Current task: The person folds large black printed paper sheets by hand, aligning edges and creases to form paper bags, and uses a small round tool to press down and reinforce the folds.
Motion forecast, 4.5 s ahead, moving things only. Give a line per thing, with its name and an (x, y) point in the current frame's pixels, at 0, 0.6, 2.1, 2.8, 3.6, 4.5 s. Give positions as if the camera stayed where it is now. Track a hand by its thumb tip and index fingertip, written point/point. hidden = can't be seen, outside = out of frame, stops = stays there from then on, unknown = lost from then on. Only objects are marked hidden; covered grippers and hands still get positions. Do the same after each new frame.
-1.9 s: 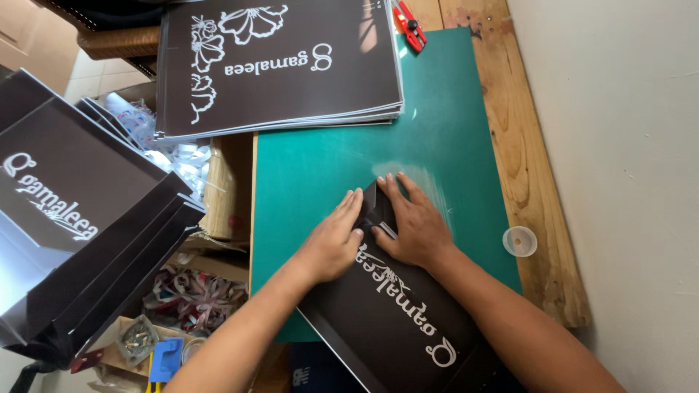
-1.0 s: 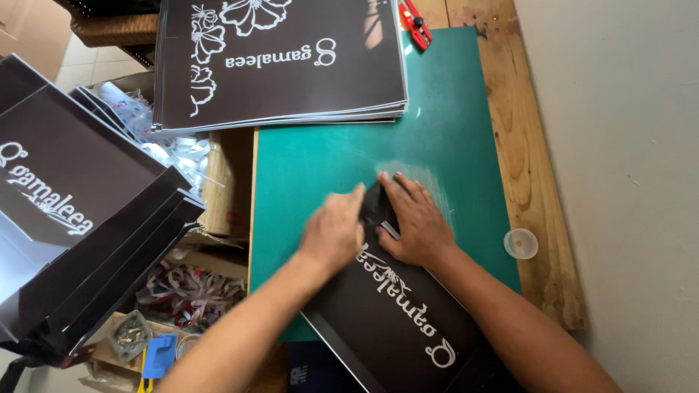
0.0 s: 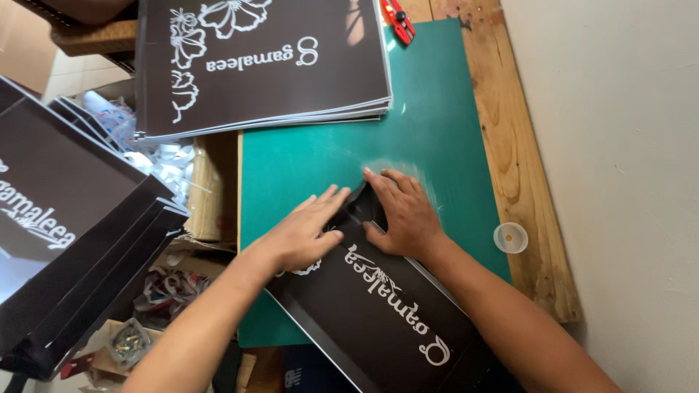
left hand: (336, 237)/(342, 189) (360, 265)/(347, 206) (329, 231)/(313, 220) (338, 219)/(301, 212) (333, 218)/(306, 202) (330, 231)/(335, 203)

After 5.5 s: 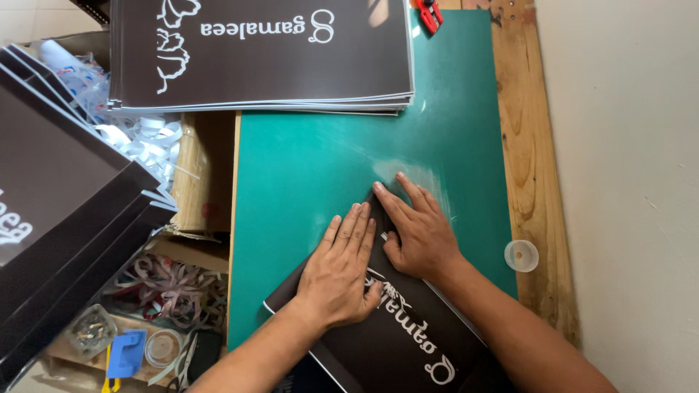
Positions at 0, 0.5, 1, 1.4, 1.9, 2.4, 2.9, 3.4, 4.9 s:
black printed paper bag sheet: (393, 311) (389, 312) (325, 213) (331, 221) (326, 228) stops
small round clear plastic tool: (521, 255) (521, 255) (521, 255) (510, 257) (426, 247) (424, 215) (425, 157) (429, 259) (428, 221)
left hand: (384, 284)/(368, 217) (364, 238)/(352, 216) (412, 241)/(403, 215) (396, 254)/(406, 223) (399, 261)/(401, 219) (399, 260)/(402, 217) (398, 258)/(401, 214) (399, 257)/(399, 215) (407, 261)/(400, 214)
right hand: (394, 235)/(378, 185) (395, 225)/(383, 180) (409, 350)/(428, 308) (500, 275)/(507, 255) (415, 262)/(414, 245) (416, 228)/(415, 210) (416, 169)/(416, 155) (424, 270)/(422, 255) (422, 231)/(421, 218)

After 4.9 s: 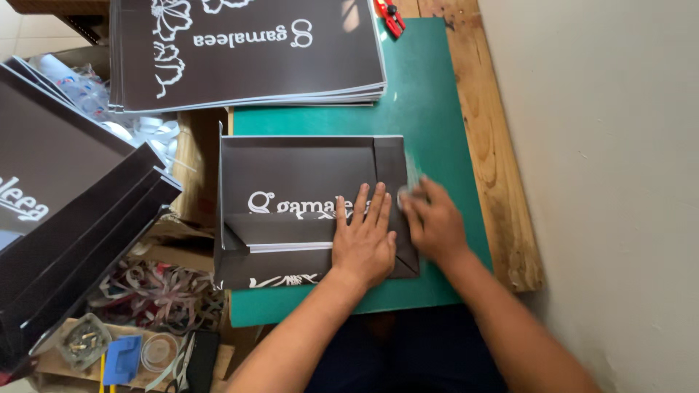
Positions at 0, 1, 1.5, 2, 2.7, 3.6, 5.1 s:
black printed paper bag sheet: (317, 212) (394, 22) outside outside outside outside outside
small round clear plastic tool: (411, 198) (492, 217) (486, 221) (485, 220) (484, 217) (480, 213) (472, 201)
left hand: (395, 234)/(386, 193) (322, 0)/outside outside outside (156, 223)/(43, 156) (61, 268)/(8, 214) (398, 237)/(392, 217)
right hand: (406, 206)/(404, 195) (481, 220)/(485, 206) (478, 224)/(480, 211) (476, 223)/(480, 211) (474, 221)/(477, 210) (469, 218)/(474, 206) (461, 207)/(469, 193)

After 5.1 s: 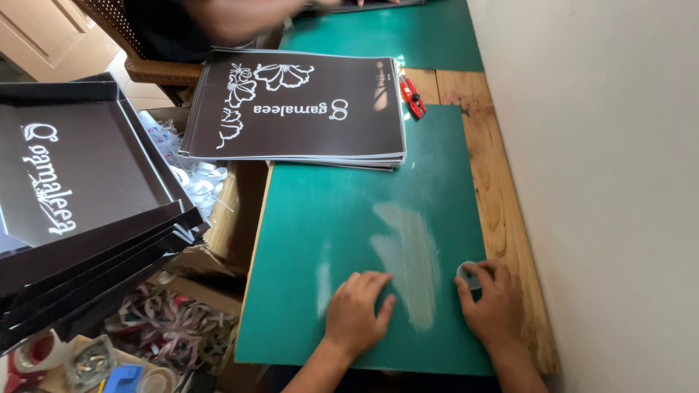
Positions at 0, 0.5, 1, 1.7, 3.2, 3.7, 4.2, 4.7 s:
small round clear plastic tool: (469, 274) (467, 276) (468, 276) (418, 305) (483, 279) (495, 278) stops
black printed paper bag sheet: hidden hidden hidden hidden outside outside (312, 139) (340, 333)
left hand: (391, 297)/(388, 277) (394, 307)/(393, 289) (395, 305)/(395, 287) (397, 311)/(398, 283) (395, 313)/(396, 291) (381, 263)/(368, 223) (344, 208)/(348, 200) (376, 361)/(366, 331)
right hand: (460, 280)/(468, 267) (459, 281)/(467, 269) (460, 281)/(469, 268) (412, 320)/(418, 301) (470, 281)/(490, 275) (482, 278)/(502, 265) (489, 283)/(512, 263) (429, 356)/(414, 281)

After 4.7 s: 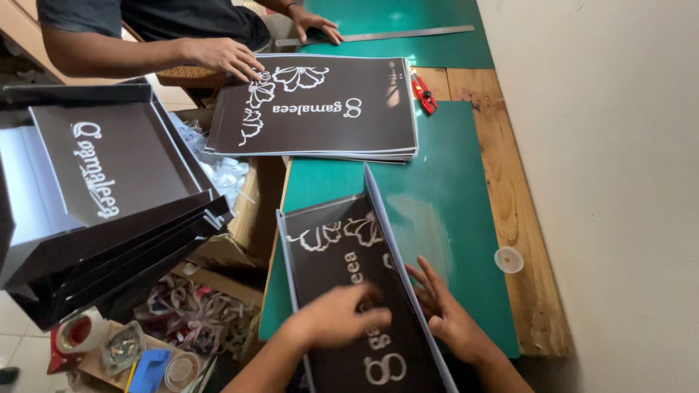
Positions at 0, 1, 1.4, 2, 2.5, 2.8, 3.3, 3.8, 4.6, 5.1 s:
black printed paper bag sheet: (355, 286) (353, 315) (347, 310) (373, 306) (366, 298) (370, 287) (375, 271) (376, 276) (376, 280) (375, 293)
left hand: (388, 326)/(378, 304) (408, 317)/(389, 281) (376, 239)/(363, 200) (377, 254)/(371, 217) (374, 242)/(381, 218) (382, 253)/(387, 222) (378, 262)/(387, 223) (392, 259)/(388, 223) (393, 262)/(389, 219) (391, 259)/(384, 216)
right hand: (437, 318)/(422, 258) (418, 343)/(421, 258) (416, 365)/(409, 340) (405, 246)/(402, 240) (364, 266)/(377, 235) (370, 272)/(377, 254) (423, 262)/(400, 237) (419, 259)/(401, 239) (402, 272)/(397, 230) (439, 304)/(434, 265)

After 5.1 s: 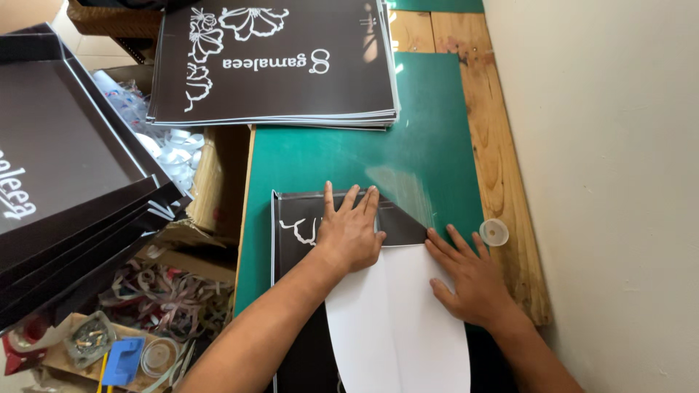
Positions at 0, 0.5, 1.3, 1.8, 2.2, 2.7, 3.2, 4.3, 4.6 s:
black printed paper bag sheet: (368, 295) (369, 294) (370, 309) (438, 295) (404, 308) (412, 306) (392, 312) (391, 286) (393, 289)
left hand: (380, 235)/(372, 187) (374, 223)/(372, 184) (337, 298)/(323, 255) (281, 264)/(245, 212) outside/(366, 369) (373, 386)/(367, 353) (345, 254)/(361, 206) (365, 241)/(360, 197) (368, 238)/(362, 196)
right hand: (432, 281)/(428, 240) (386, 237)/(375, 194) (443, 305)/(457, 267) (502, 235)/(494, 214) (323, 227)/(323, 209) (368, 203)/(358, 208) (348, 249)/(353, 233) (401, 235)/(376, 214) (377, 243)/(367, 199)

